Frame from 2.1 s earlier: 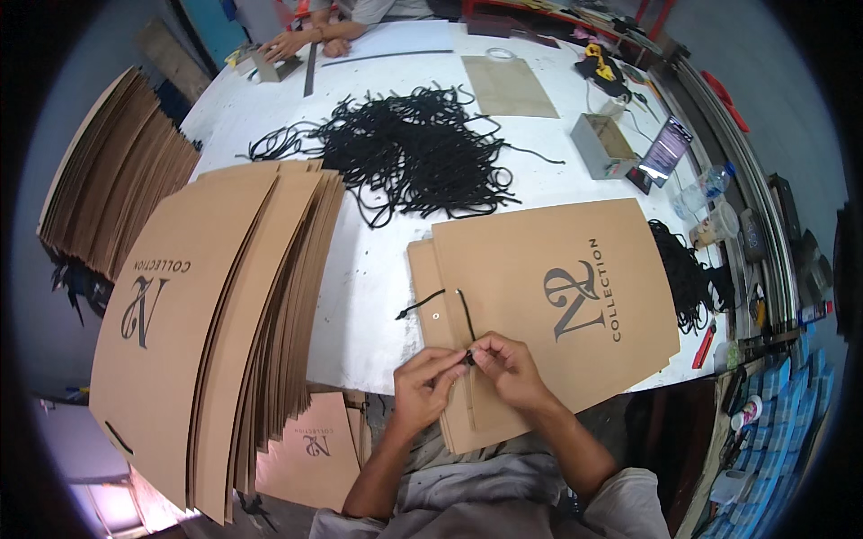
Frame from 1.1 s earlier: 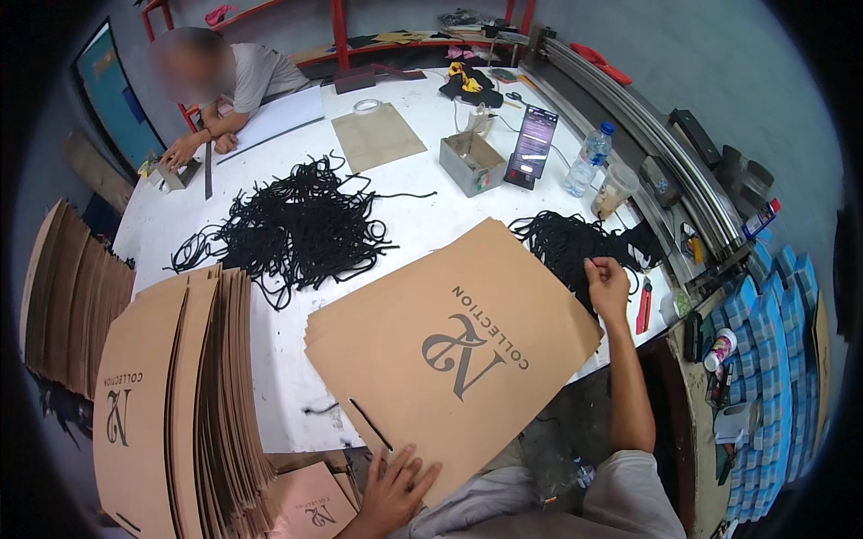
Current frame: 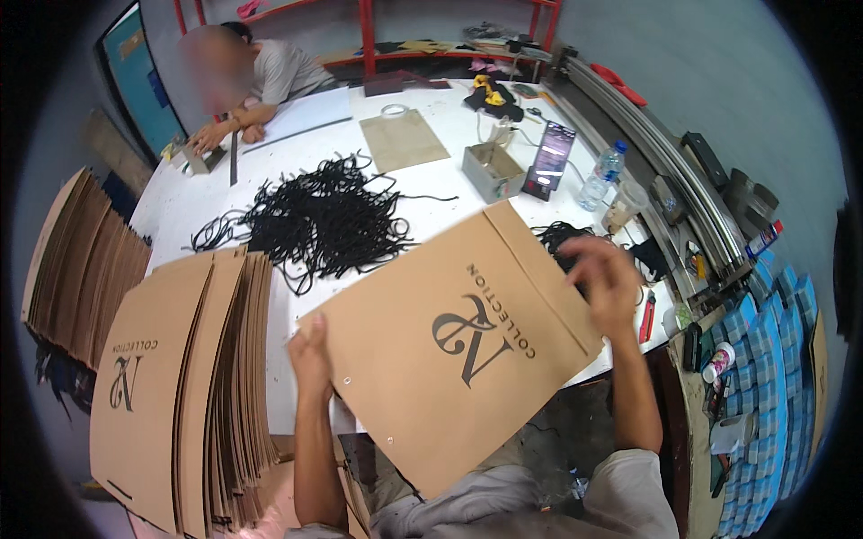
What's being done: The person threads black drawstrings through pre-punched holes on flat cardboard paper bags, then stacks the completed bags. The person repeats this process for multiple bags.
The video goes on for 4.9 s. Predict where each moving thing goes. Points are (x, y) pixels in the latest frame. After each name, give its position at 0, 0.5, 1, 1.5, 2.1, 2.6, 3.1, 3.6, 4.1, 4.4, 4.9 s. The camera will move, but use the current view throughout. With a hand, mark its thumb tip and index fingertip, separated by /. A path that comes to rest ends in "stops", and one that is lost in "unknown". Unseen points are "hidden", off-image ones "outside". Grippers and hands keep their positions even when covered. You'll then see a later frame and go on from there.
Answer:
brown paper bag with logo: (452, 344) (450, 359) (437, 358) (446, 357) (447, 357) (441, 357) (448, 357) (431, 356) stops
black drawstring: hidden (454, 368) (440, 360) (456, 357) (460, 359) (439, 358) (433, 363) (410, 368) (409, 353) (417, 353) (435, 355)
left hand: (315, 315)/(327, 313) (319, 366)/(294, 354) (364, 389)/(352, 378) (371, 387)/(360, 371) (373, 387)/(362, 371) (324, 385)/(354, 376) (297, 391)/(327, 375) (354, 378)/(363, 361) (353, 387)/(347, 381) (368, 384)/(366, 373) (317, 397)/(305, 388)
right hand: (576, 281)/(571, 259) (498, 375)/(488, 358) (377, 373)/(375, 370) (385, 376)/(383, 373) (383, 375)/(380, 370) (374, 394)/(365, 379) (365, 394)/(361, 387) (373, 408)/(368, 405) (372, 384)/(365, 383) (375, 375)/(370, 377) (394, 383)/(378, 365)

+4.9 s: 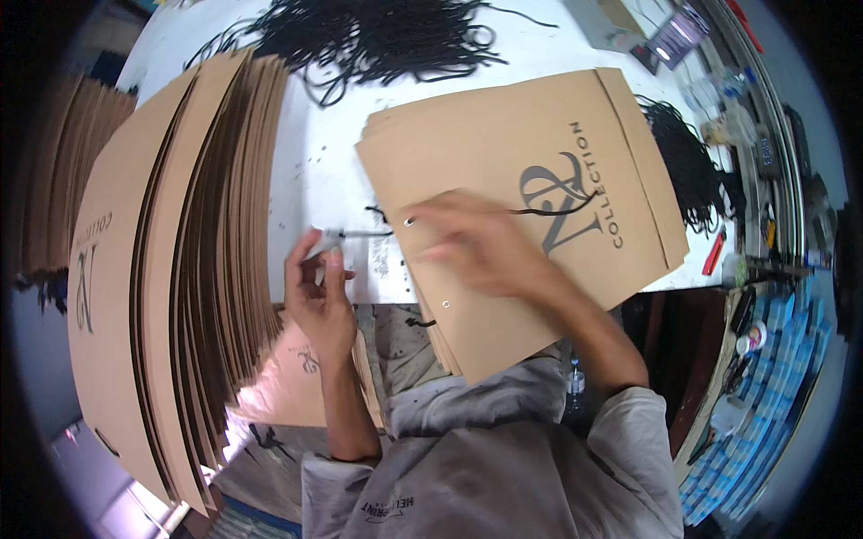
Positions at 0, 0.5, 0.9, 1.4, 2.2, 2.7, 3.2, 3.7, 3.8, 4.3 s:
brown paper bag with logo: (526, 213) (517, 214) (519, 217) (528, 213) (524, 213) (524, 213) (527, 209) (519, 238) (515, 232) (103, 327)
black drawstring: (376, 212) (376, 212) (376, 212) (376, 212) (376, 212) (376, 212) (376, 212) (333, 244) (317, 255) (172, 316)
black drawstring: (512, 212) (476, 180) (482, 196) (469, 233) (445, 232) (446, 232) (438, 230) (413, 280) (409, 272) (152, 442)
left hand: (336, 255)/(318, 241) (427, 285)/(412, 257) (432, 304)/(416, 259) (354, 299)/(335, 274) (406, 300)/(403, 294) (439, 304)/(435, 281) (402, 369)/(399, 359) (455, 384)/(467, 355) (454, 386)/(466, 362) unknown
right hand: (450, 240)/(432, 213) (512, 281)/(509, 265) (458, 292)/(456, 281) (464, 285)/(476, 263) (437, 303)/(428, 294) (450, 293)/(448, 293) (427, 312)/(427, 294) (643, 239)/(652, 198) (729, 246)/(729, 217) (656, 151)/(662, 133)

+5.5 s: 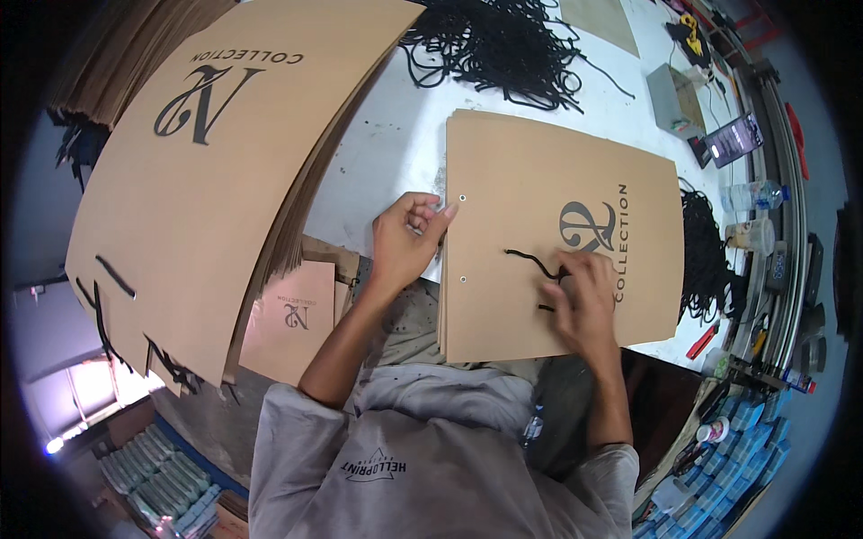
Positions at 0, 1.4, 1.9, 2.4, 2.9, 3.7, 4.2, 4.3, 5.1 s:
brown paper bag with logo: (560, 240) (565, 235) (573, 227) (572, 225) (572, 225) (565, 222) (574, 228) stops
black drawstring: (542, 267) (577, 259) (473, 201) (520, 209) (537, 196) (523, 185) (529, 185) (533, 187) (500, 237)
left hand: (449, 211)/(435, 203) (465, 213)/(465, 191) (385, 224)/(375, 213) (463, 229)/(459, 210) (452, 206)/(457, 197) (409, 212)/(405, 203) (486, 273)/(470, 239) (482, 272)/(472, 242) (414, 263)/(409, 247)
right hand: (556, 278)/(563, 255) (485, 203)/(488, 200) (502, 208)/(501, 189) (461, 251)/(459, 218) (485, 211)/(480, 211) (473, 229)/(479, 215) (530, 269)/(532, 263) (517, 274)/(520, 265) (523, 272)/(536, 255)

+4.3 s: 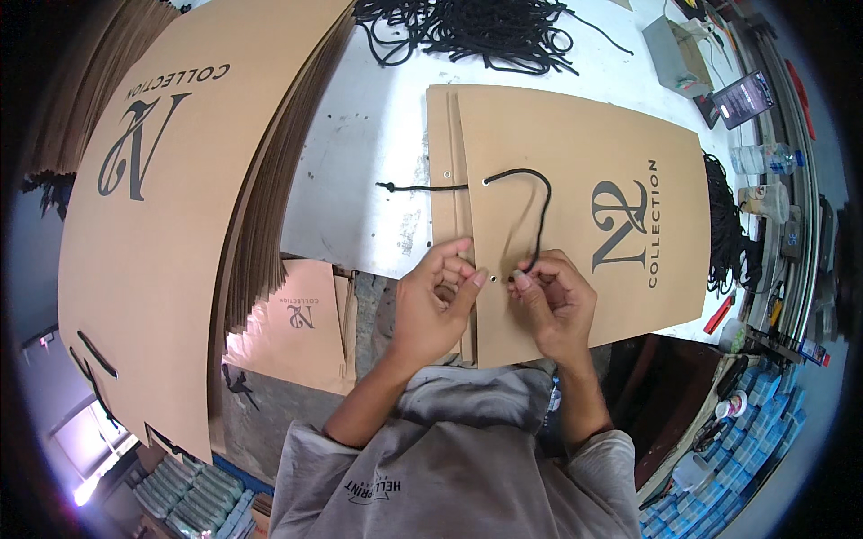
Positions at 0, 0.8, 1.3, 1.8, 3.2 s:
black drawstring: (529, 172) (497, 231) (492, 229) (494, 232) (462, 228)
left hand: (479, 278)/(464, 243) (403, 275)/(395, 259) (359, 265)/(346, 264) (465, 297)/(462, 266) (457, 370)/(465, 328)
right hand: (519, 277)/(521, 268) (526, 272)/(539, 252) (501, 279)/(509, 275) (460, 322)/(458, 315) (608, 282)/(618, 257)

